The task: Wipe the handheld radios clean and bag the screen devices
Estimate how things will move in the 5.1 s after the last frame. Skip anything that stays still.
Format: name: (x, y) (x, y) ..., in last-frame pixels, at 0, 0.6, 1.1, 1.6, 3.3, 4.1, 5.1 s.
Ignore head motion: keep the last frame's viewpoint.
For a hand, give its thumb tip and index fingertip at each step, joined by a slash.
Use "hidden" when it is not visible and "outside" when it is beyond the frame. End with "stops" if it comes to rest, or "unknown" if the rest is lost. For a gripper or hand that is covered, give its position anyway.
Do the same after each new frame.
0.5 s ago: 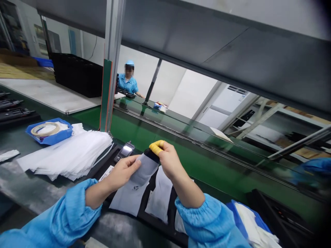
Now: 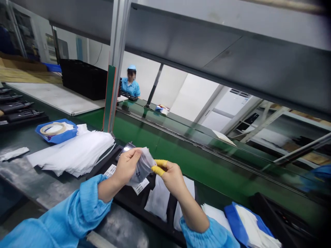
white protective bag: (142, 167) (150, 164) (144, 172) (139, 180) stops
black screen device: (127, 148) (127, 148) (127, 148) (127, 148) hidden (145, 136) (150, 135)
white protective bag: hidden hidden hidden hidden (103, 172) (111, 175) (114, 174)
left hand: (143, 150)/(146, 152) (152, 168)/(151, 166) (154, 173)/(146, 173) (144, 167)/(140, 161) (112, 152)/(111, 156) (128, 155)/(123, 160) (131, 154)/(122, 162)
right hand: (152, 166)/(151, 163) (175, 147)/(172, 150) (240, 212)/(237, 207) outside unknown

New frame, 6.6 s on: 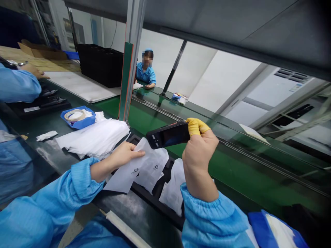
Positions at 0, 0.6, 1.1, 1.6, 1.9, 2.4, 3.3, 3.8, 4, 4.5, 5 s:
black screen device: (169, 136) (171, 142) (166, 146) (166, 138) (160, 144) hidden hidden hidden hidden hidden hidden
white protective bag: (129, 167) (131, 174) (130, 175) (137, 170) (139, 171) (146, 143) (134, 148) stops
white protective bag: (174, 187) (174, 187) (174, 187) (174, 187) (174, 187) (174, 187) (174, 187) (182, 180) (190, 179) (210, 192) (196, 182)
left hand: (147, 154)/(139, 159) (151, 153)/(142, 162) (152, 157)/(147, 162) (152, 151)/(154, 149) (154, 147)/(154, 151) (148, 130)/(150, 136) (145, 127)/(143, 127) (169, 156)/(169, 152) (174, 162)/(173, 159) (174, 173)/(194, 184) (185, 200)/(179, 177)
right hand: (192, 120)/(191, 119) (194, 126)/(192, 123) (178, 128)/(176, 126) (178, 121)/(176, 120) (167, 127)/(166, 127) (152, 134)/(151, 132) (162, 132)/(163, 134) (183, 151)/(184, 153) (194, 158)/(194, 161) (242, 148)/(236, 146) (253, 156)/(241, 145)

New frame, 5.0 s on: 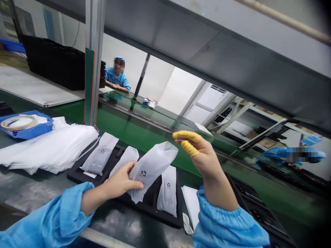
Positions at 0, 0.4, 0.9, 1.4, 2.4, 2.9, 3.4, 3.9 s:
white protective bag: (151, 169) (147, 168) (141, 175) (145, 179) (128, 206) (147, 182) (152, 168) (145, 169)
black screen device: hidden hidden (145, 169) hidden hidden hidden (177, 159) (175, 151)
left hand: (145, 188)/(142, 171) (141, 183)/(139, 169) (136, 180)/(135, 169) (133, 199)/(140, 179) (110, 209)/(131, 205) (113, 201)/(139, 173) (127, 184)/(132, 159) (144, 156)/(149, 171)
right hand: (181, 143)/(176, 136) (160, 161)/(159, 152) (162, 199)/(153, 205) (164, 177)/(157, 174) (160, 198)/(153, 211) (174, 173)/(172, 184) (184, 146)/(181, 148) (188, 137)/(182, 138)

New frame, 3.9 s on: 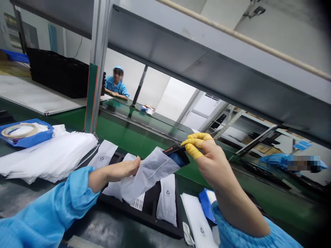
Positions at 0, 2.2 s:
white protective bag: (147, 175) (150, 182)
left hand: (145, 162)/(150, 177) (145, 173)/(144, 157)
right hand: (187, 145)/(181, 146) (179, 209)/(177, 201)

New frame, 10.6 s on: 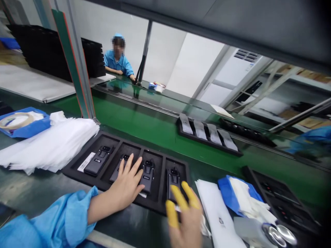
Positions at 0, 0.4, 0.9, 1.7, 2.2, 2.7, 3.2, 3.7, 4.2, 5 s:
black handheld radio: (147, 175) (147, 172) (152, 169) (145, 168) (143, 167) (146, 168) (146, 168) (146, 169) (145, 169) (133, 166)
black handheld radio: (174, 184) (174, 184) (174, 184) (171, 179) (162, 174) (158, 171) (157, 171) (155, 173) (155, 173) (161, 174)
left hand: (139, 182)/(142, 173) (140, 180)/(141, 178) (147, 181)/(144, 157) (149, 185)/(143, 162) (148, 182)/(142, 160) (148, 186)/(143, 158) (148, 186)/(143, 158) (147, 188)/(142, 159) (147, 185)/(143, 159) (135, 163)/(141, 163)
right hand: (164, 199)/(166, 187) (143, 188)/(150, 178) (148, 186)/(166, 174) (164, 183)/(176, 178) (161, 178)/(168, 165) (149, 186)/(161, 167) (148, 186)/(160, 168) (147, 186)/(159, 168) (151, 184)/(160, 167) (167, 174)/(162, 166)

